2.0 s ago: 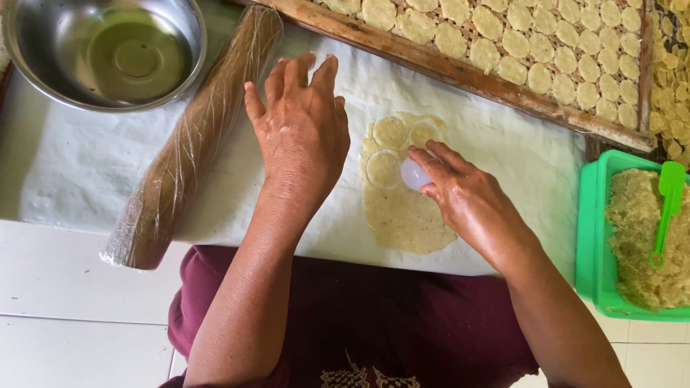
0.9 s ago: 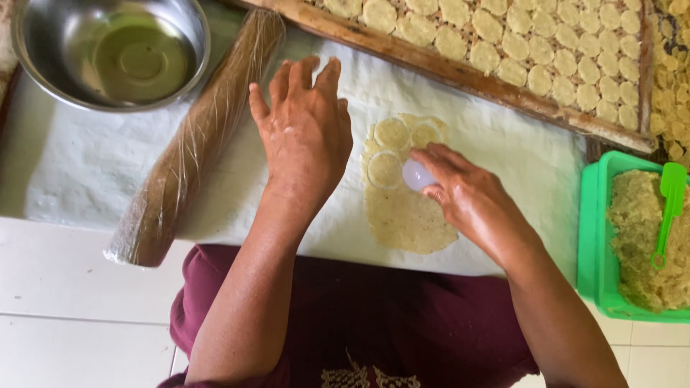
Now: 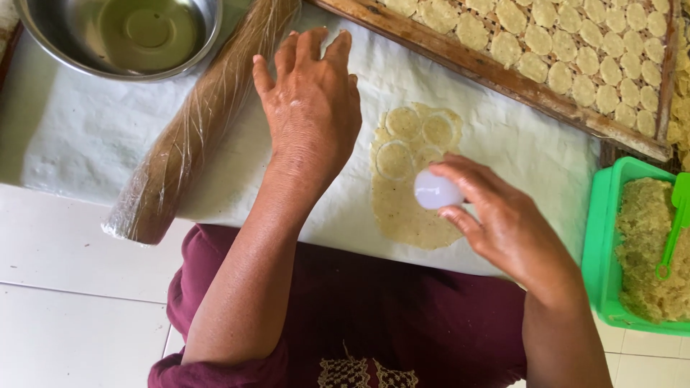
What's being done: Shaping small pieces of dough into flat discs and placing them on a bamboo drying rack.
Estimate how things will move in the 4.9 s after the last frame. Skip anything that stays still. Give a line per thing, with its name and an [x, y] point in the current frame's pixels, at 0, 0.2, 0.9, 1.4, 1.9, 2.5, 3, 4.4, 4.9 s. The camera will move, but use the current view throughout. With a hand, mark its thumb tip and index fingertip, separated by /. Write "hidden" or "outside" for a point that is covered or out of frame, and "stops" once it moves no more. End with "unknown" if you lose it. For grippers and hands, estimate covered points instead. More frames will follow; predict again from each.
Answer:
small translucent plastic cup cutter: [437, 189] [407, 202] [389, 199] [392, 196] [393, 196] [451, 197] [429, 200] [433, 197] [513, 174]
left hand: [346, 81]/[339, 35] [345, 81]/[341, 35] [341, 83]/[345, 37] [352, 84]/[348, 37] [353, 92]/[348, 43] [352, 91]/[348, 47] [352, 92]/[348, 48] [356, 100]/[353, 56] [351, 94]/[349, 51]
right hand: [440, 213]/[436, 167] [415, 227]/[405, 185] [404, 221]/[383, 183] [417, 216]/[385, 185] [406, 218]/[384, 180] [450, 222]/[444, 182] [433, 225]/[422, 185] [435, 220]/[426, 180] [509, 193]/[518, 150]

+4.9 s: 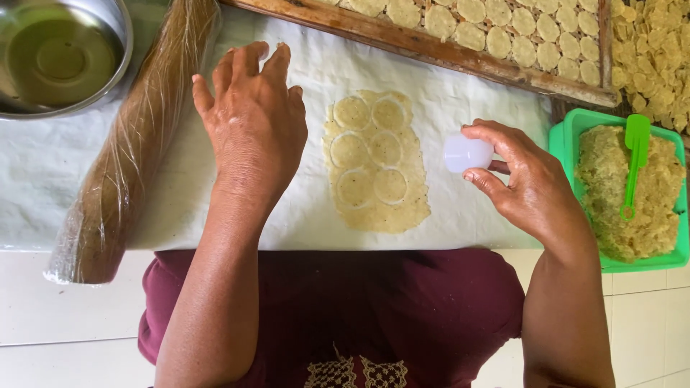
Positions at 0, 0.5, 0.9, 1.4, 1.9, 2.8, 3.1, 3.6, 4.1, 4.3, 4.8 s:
small translucent plastic cup cutter: [467, 152] [470, 165] [466, 177] [423, 213] [414, 213] [414, 213] [477, 197] [389, 225] [372, 224] [372, 224] [373, 229]
left hand: [290, 93]/[279, 49] [289, 94]/[279, 50] [289, 94]/[278, 51] [291, 97]/[278, 52] [292, 98]/[280, 53] [294, 98]/[282, 53] [296, 100]/[284, 53] [295, 95]/[283, 54] [294, 96]/[282, 58] [294, 98]/[282, 60] [290, 98]/[284, 63]
right hand: [466, 172]/[467, 127] [468, 182]/[469, 143] [466, 194]/[464, 155] [430, 237]/[415, 200] [420, 235]/[405, 196] [417, 235]/[404, 196] [475, 219]/[480, 173] [392, 249]/[380, 209] [375, 245]/[361, 206] stops

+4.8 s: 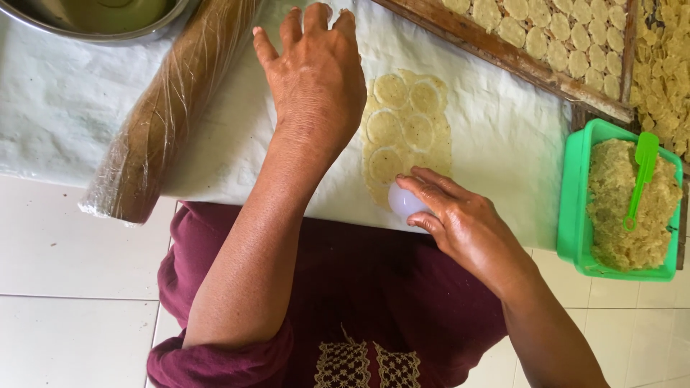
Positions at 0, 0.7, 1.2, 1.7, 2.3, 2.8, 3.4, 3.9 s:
small translucent plastic cup cutter: [408, 200] [420, 192] [524, 158] [517, 165] stops
left hand: [340, 62]/[338, 26] [335, 62]/[341, 21] [322, 55]/[337, 21] [321, 54]/[337, 20] [324, 65]/[336, 28] [495, 84]/[477, 9] [514, 99]/[518, 44] [311, 93]/[352, 57]
right hand: [410, 220]/[401, 178] [416, 217]/[414, 171] [522, 169]/[524, 133] [517, 79]/[484, 48] [436, 88]/[396, 54] outside [589, 46]/outside [545, 56]/[524, 4]

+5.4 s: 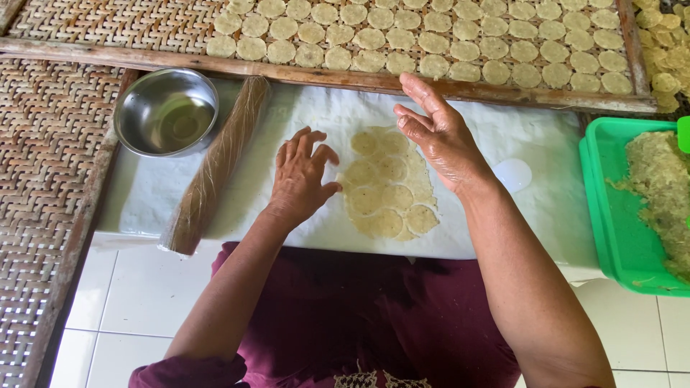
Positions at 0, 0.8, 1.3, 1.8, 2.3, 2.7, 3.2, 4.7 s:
small dough scrap: hidden [339, 204] [344, 212] [353, 225] [363, 238] [353, 194] [352, 171] [457, 147]
left hand: [337, 189]/[335, 167] [336, 205]/[328, 200] [338, 222]/[339, 210] [351, 230]/[344, 216] [361, 245]/[354, 231] [354, 203]/[345, 193] [358, 175]/[345, 166] [345, 115]/[318, 76]
right hand: [400, 123]/[406, 78] [399, 128]/[401, 85] [400, 130]/[399, 87] [397, 132]/[396, 91] [400, 131]/[398, 90] [369, 174]/[356, 168] [359, 173]/[359, 164] [463, 121]/[457, 103]

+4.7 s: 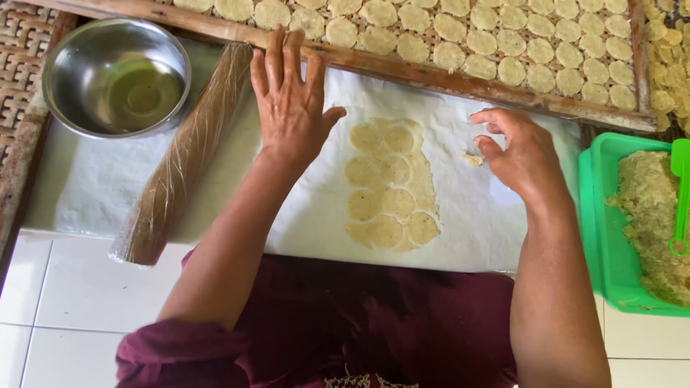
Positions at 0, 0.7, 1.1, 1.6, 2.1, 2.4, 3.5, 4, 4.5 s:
left hand: [342, 111]/[317, 57] [339, 79]/[328, 64] [314, 56]/[318, 50] [315, 136]/[311, 122] [317, 179]/[324, 145] [343, 200]/[331, 167] [299, 155]/[302, 98] [394, 175]/[397, 141] [313, 116]/[307, 54]
right hand: [477, 142]/[475, 120] [455, 148]/[454, 124] [466, 140]/[454, 121] [465, 141]/[438, 126] [372, 113]/[360, 63] [167, 122]/[188, 89] [315, 223]/[309, 166] [410, 176]/[401, 160] [356, 197]/[331, 138]

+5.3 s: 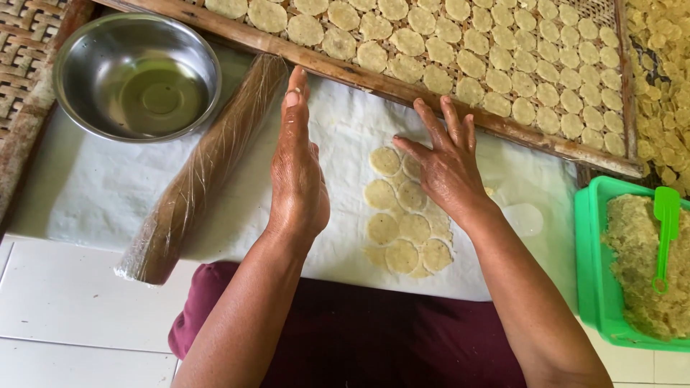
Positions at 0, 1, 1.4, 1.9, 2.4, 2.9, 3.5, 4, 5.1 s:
thin strip of excess dough: hidden [417, 146] [414, 150] [411, 146] [406, 156] [431, 144] [441, 165] [440, 165] [449, 182]
left hand: [288, 100]/[292, 68] [302, 108]/[304, 76] [303, 108]/[310, 76] [308, 111]/[310, 78] [307, 112]/[312, 79] [308, 112]/[313, 79] [315, 114]/[327, 84] [327, 114]/[338, 84] [336, 117]/[347, 90]
right hand: [432, 168]/[396, 144] [432, 152]/[416, 145] [421, 155]/[420, 151] [418, 150]/[416, 145] [408, 159]/[412, 157] [439, 139]/[440, 140] [454, 165]/[452, 162] [446, 176]/[450, 154] [466, 191]/[464, 192]

